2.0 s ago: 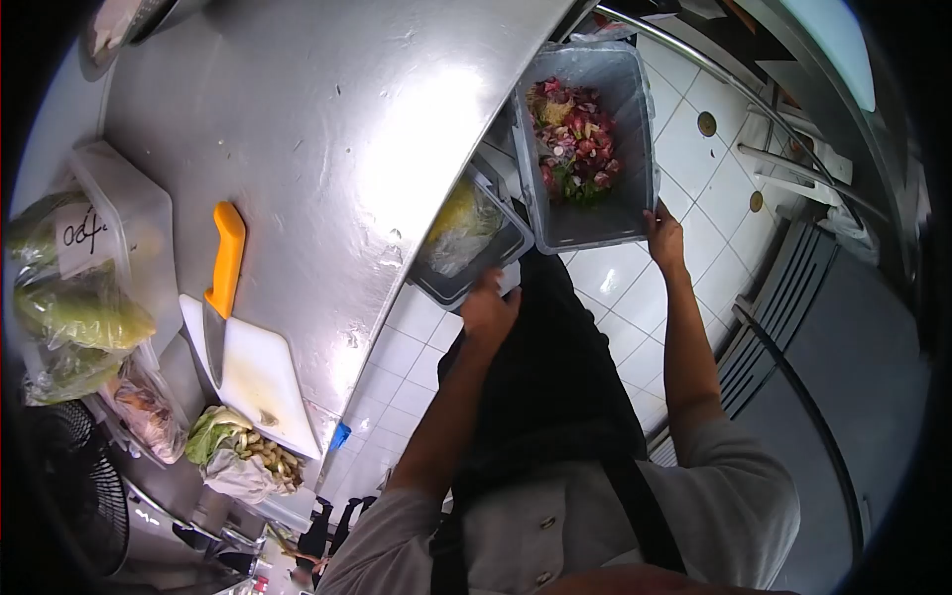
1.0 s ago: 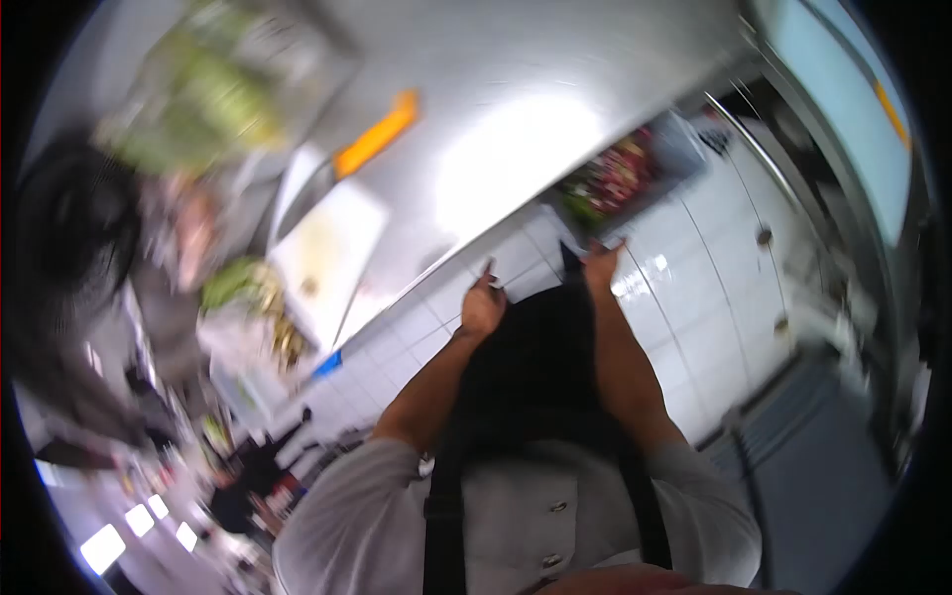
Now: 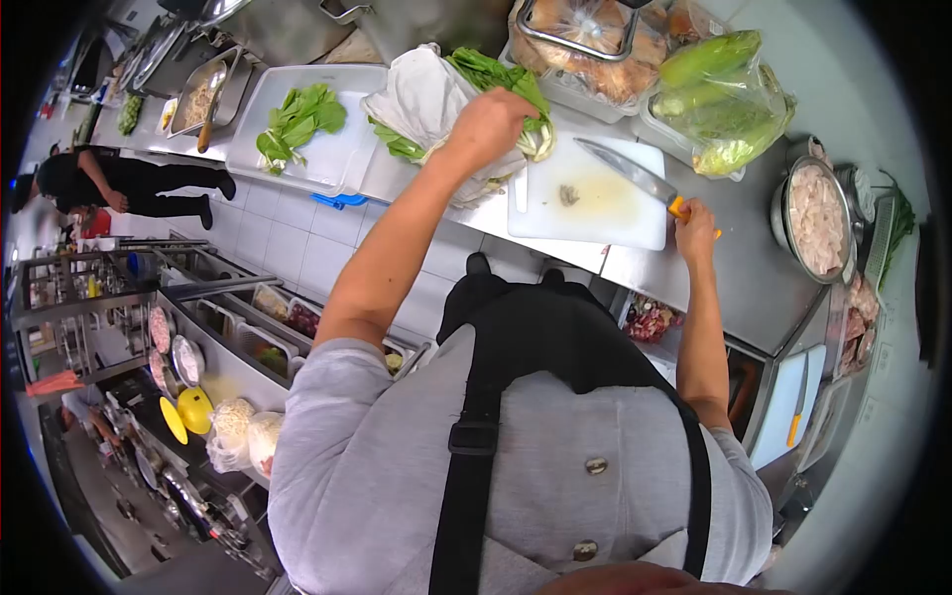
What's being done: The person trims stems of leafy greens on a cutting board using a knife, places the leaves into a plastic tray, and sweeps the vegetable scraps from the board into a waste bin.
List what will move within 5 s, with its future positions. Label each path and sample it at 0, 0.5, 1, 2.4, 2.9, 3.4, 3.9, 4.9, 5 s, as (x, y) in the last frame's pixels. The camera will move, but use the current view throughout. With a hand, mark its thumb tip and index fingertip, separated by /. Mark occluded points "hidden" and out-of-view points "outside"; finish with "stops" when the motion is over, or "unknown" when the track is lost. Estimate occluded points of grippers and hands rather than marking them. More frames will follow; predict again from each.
orange-handled knife: (652, 184) (655, 210) (663, 221) (640, 205) (643, 210) (641, 209) (692, 259) (747, 310) (746, 305)
white cutting board: (586, 190) (586, 190) (586, 190) (586, 190) (586, 190) (586, 190) (611, 195) (682, 242) (682, 242)
small bunch of bok choy: hidden (572, 115) (597, 170) (298, 104) hidden hidden hidden hidden hidden
small bunch of bok choy: hidden hidden hidden hidden hidden (525, 110) (612, 171) (711, 263) (713, 265)
left hand: (520, 118)/(535, 111) (565, 121)/(579, 105) (602, 186)/(593, 168) (268, 106)/(279, 91) (483, 133)/(476, 110) (522, 112)/(533, 101) (627, 177)/(631, 146) (727, 272)/(720, 242) (723, 280)/(723, 248)
right hand: (682, 220)/(685, 210) (690, 260)/(688, 235) (693, 266)/(687, 249) (662, 244)/(656, 229) (664, 243)/(657, 228) (674, 247)/(668, 234) (703, 305)/(702, 288) (760, 356)/(761, 340) (760, 354)/(759, 338)

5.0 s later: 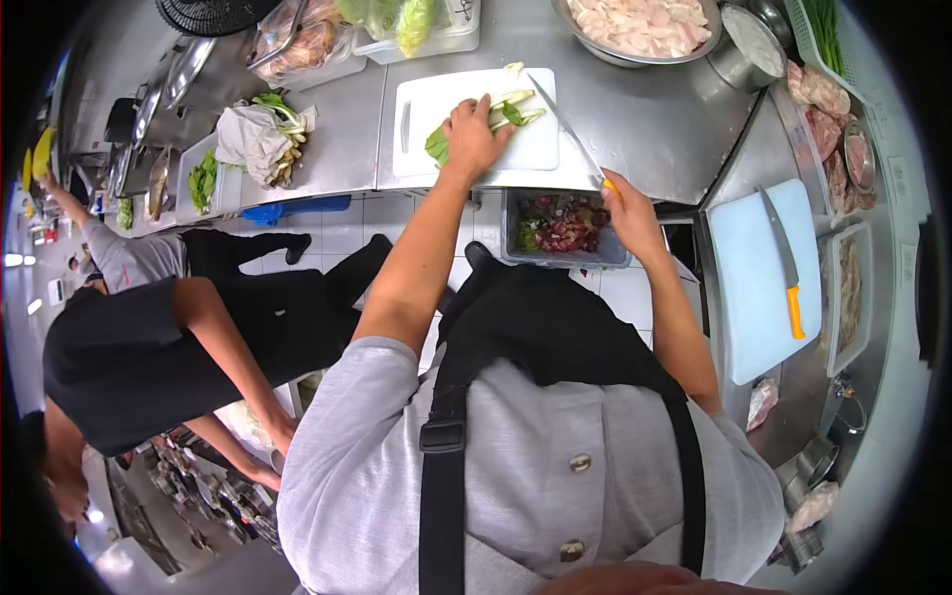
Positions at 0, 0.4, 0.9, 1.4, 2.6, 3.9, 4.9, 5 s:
orange-handled knife: (577, 146) (546, 140) (518, 111) (526, 121) (531, 122) (489, 109) stops
small bunch of bok choy: (482, 122) (477, 129) (436, 111) (239, 142) (188, 184) hidden hidden hidden
left hand: (509, 130)/(488, 100) (501, 129)/(492, 105) (442, 106)/(435, 96) (218, 139)/(225, 133) (195, 174)/(184, 180) (248, 148)/(238, 145) (257, 140)/(246, 139) (258, 139)/(246, 138)
right hand: (606, 191)/(604, 174) (579, 172)/(573, 155) (546, 141)/(543, 126) (515, 157)/(519, 144) (513, 158)/(517, 144) (480, 139)/(472, 114) (280, 129)/(283, 128) (283, 147)/(285, 146)

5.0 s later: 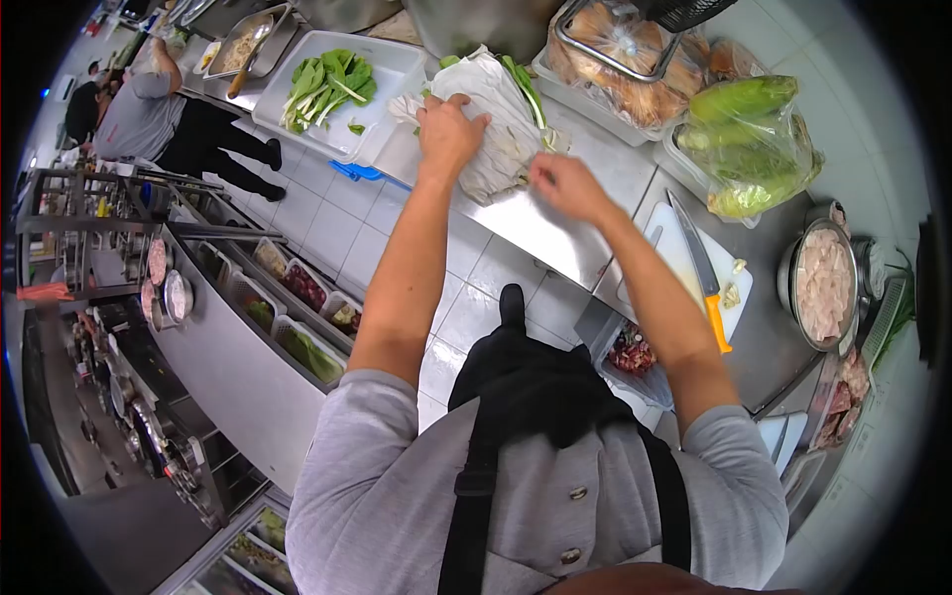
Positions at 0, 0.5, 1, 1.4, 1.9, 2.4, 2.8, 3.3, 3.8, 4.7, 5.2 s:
orange-handled knife: (704, 272) (704, 272) (704, 272) (704, 272) (704, 272) (704, 272) (704, 272) (704, 272) (753, 395) (746, 389) (731, 401)
greyish paper wrapper: (491, 125) (488, 112) (473, 124) (447, 184) (483, 191) (431, 142) (549, 192) (637, 387) (646, 352) stops
small bunch of bok choy: hidden hidden hidden hidden hidden hidden hidden (418, 158) (437, 167) (641, 280) (649, 278)
small torn scrap of paper: hidden hidden (539, 273) (504, 246) (504, 246) (504, 246) (504, 246) (504, 246) (504, 246) hidden hidden
left hand: (487, 121)/(465, 102) (528, 132)/(438, 117) (458, 125)/(466, 115) (407, 171)/(434, 151) (479, 180)/(481, 186) (450, 164)/(437, 158) (560, 164)/(545, 144) (438, 179)/(412, 175) (439, 197)/(447, 178) (665, 279)/(672, 257) (668, 287)/(671, 271)
right hand: (540, 177)/(539, 176) (560, 169)/(559, 169) (598, 198)/(603, 206) (582, 213)/(589, 208) (553, 221)/(554, 208) (588, 209)/(584, 197) (579, 200)/(574, 201) (645, 395)/(647, 391) (723, 360)/(729, 348) (701, 360)/(704, 344) (697, 386)/(699, 368)

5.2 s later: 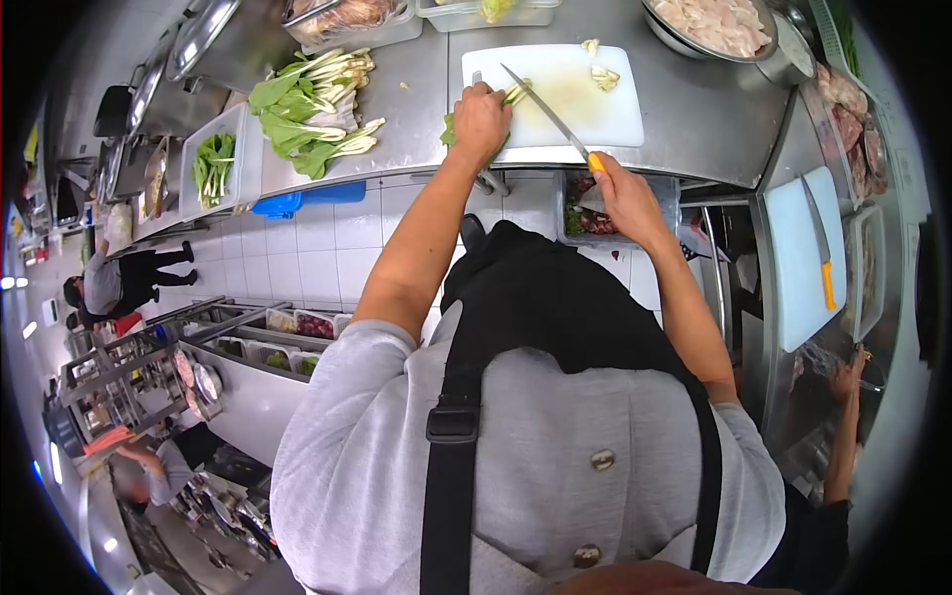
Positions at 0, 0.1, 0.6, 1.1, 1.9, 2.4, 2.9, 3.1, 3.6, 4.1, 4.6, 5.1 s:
orange-handled knife: (562, 128) (553, 121) (571, 119) (582, 116) (581, 129) (581, 134) (576, 124) (586, 114) (570, 121) (555, 124) (561, 114) (562, 113)
small bunch of bok choy: (483, 115) (483, 114) (463, 123) (221, 146) hidden hidden hidden hidden hidden hidden hidden hidden
small bunch of bok choy: hidden hidden hidden hidden hidden (296, 115) (363, 73) (474, 86) (470, 97) (479, 106) (389, 90) (205, 147)
left hand: (508, 108)/(503, 95) (508, 108)/(503, 95) (470, 100)/(462, 88) (197, 160)/(201, 150) (302, 145)/(304, 127) (312, 119)/(313, 107) (385, 67)/(382, 58) (490, 87)/(486, 70) (493, 101)/(489, 84) (503, 109)/(503, 102) (384, 73)/(387, 71) (202, 147)/(218, 152)
right hand: (598, 171)/(596, 154) (583, 161)/(584, 145) (593, 160)/(589, 155) (591, 159)/(586, 160) (584, 159)/(581, 160) (588, 161)/(583, 156) (587, 161)/(585, 154) (598, 156)/(598, 148) (589, 153)/(593, 144) (573, 156)/(580, 147) (574, 143)/(572, 144) (573, 142)/(571, 146)

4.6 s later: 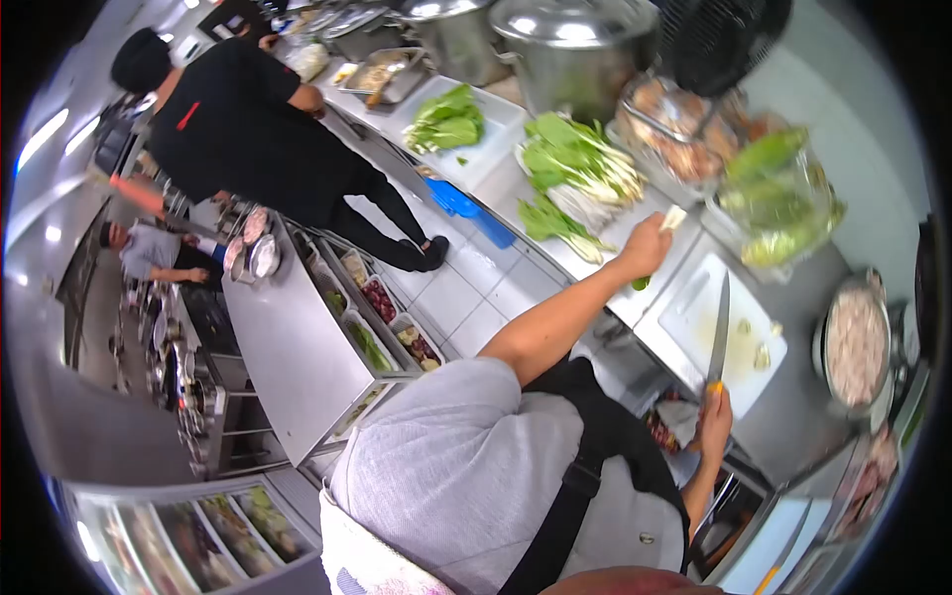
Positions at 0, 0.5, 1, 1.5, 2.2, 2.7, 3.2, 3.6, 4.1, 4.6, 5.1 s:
orange-handled knife: (718, 354) (719, 354) (717, 350) (735, 361) (720, 352) (724, 324) stops
small bunch of bok choy: (654, 247) (470, 110) hidden hidden hidden hidden hidden hidden hidden hidden hidden
small bunch of bok choy: (559, 228) (559, 228) (565, 240) (682, 302) (673, 306) (602, 241) (467, 137) hidden hidden hidden hidden
plastic bag of lettuce: (773, 198) (773, 198) (773, 198) (773, 198) (773, 198) (773, 198) (773, 198) (775, 188) (776, 198) (801, 204) (384, 270)
left hand: (663, 232)/(665, 231) (472, 111)/(472, 124) (583, 261)/(598, 245) (704, 316)/(711, 308) (701, 324)/(706, 309) (635, 237)/(629, 213) (451, 121)/(460, 123) (496, 137)/(495, 123) (724, 197)/(725, 226) (712, 173)/(762, 223) (342, 333)/(363, 308)
right hand: (717, 392)/(713, 387) (717, 390)/(711, 388) (714, 391)/(711, 385) (732, 399)/(736, 393) (724, 395)/(726, 387) (722, 367)/(734, 348) (627, 187)/(638, 175) (787, 173)/(827, 184) (832, 166)/(827, 176) (880, 200)/(886, 190) (351, 228)/(359, 222)

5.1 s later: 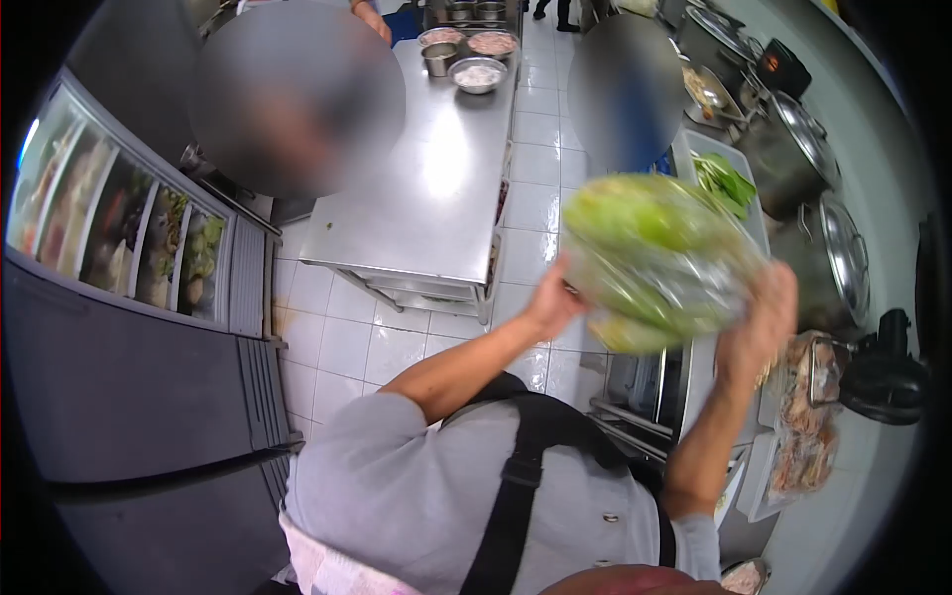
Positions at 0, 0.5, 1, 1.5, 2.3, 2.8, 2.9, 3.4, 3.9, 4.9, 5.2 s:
orange-handled knife: (697, 513) (697, 513) (697, 513) (697, 513) (695, 515) (705, 507) (709, 508) (703, 534) (689, 537) (695, 519) (695, 519)
small bunch of bok choy: hidden hidden hidden hidden hidden (753, 336) (753, 338) (725, 471) (706, 474) (772, 291) (751, 221)
plastic bag of lettuce: (659, 262) (409, 137) (419, 146) (425, 167) stops
left hand: (562, 251)/(589, 250) (386, 132)/(352, 131) (384, 161)/(371, 148) (385, 212)/(380, 194) (722, 409)/(732, 400) (753, 363)/(763, 360) (750, 364)/(763, 360) (719, 500)/(730, 498) (700, 499)/(712, 493) (778, 270)/(780, 270) (776, 244)/(766, 241)
right hand: (767, 274)/(757, 265) (463, 138)/(464, 135) (553, 411)/(552, 409) (581, 559)/(589, 518) (673, 540)/(684, 538) (682, 524)/(688, 523) (689, 522)/(693, 520) (676, 555)/(682, 549) (664, 563)/(669, 555) (675, 543)/(673, 535) (677, 540)/(674, 533)

